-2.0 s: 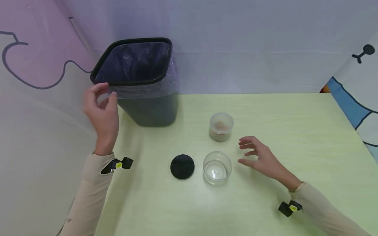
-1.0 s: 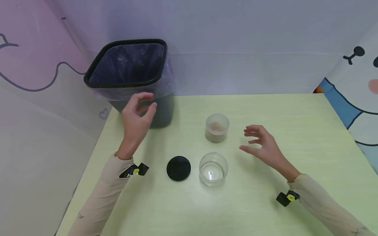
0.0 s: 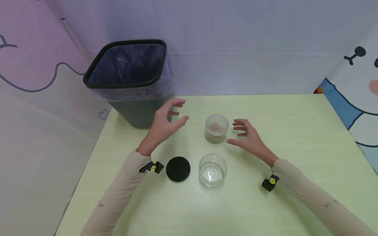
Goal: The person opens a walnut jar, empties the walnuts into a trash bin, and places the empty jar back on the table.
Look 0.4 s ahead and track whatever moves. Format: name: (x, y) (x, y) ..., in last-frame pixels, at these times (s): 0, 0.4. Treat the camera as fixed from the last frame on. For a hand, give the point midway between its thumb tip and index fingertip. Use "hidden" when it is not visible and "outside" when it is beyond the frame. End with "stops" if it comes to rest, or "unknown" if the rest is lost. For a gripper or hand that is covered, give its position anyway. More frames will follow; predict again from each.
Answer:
left hand: (185, 110) (194, 112)
right hand: (230, 130) (220, 131)

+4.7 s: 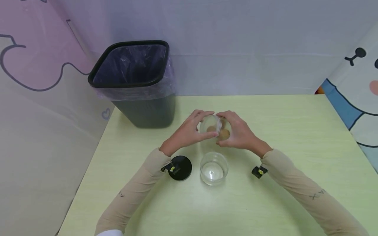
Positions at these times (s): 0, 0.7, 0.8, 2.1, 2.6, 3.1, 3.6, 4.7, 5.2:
left hand: (214, 124) (211, 132) (211, 132) (212, 132) (211, 128) (210, 125) (209, 132) (211, 130) (208, 133)

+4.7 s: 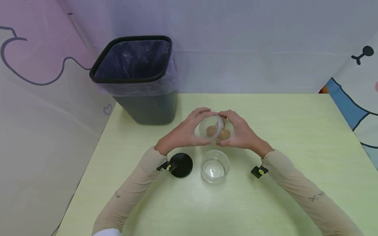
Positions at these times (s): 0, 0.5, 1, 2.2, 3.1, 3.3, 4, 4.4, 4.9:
translucent round jar lid: (210, 127) (209, 127) (210, 126) (209, 125) (198, 126) (197, 126) (194, 128) (192, 130) (191, 131)
left hand: (214, 128) (210, 131) (214, 129) (210, 123) (204, 124) (203, 125) (200, 128) (199, 130) (197, 131)

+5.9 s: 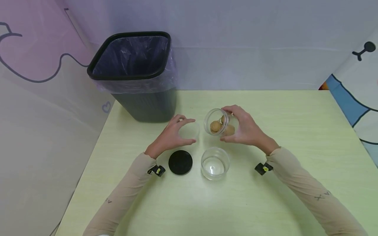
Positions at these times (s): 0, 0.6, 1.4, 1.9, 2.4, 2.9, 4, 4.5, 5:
clear jar of walnuts: (221, 123) (221, 123) (222, 124) (222, 123) (223, 122) (222, 119) (222, 112) (218, 107) (214, 100)
left hand: (194, 131) (194, 132) (194, 133) (194, 136) (194, 137) (191, 130) (176, 112) (161, 104) (142, 94)
right hand: (221, 126) (221, 126) (221, 126) (221, 125) (222, 124) (221, 121) (220, 114) (218, 109) (212, 103)

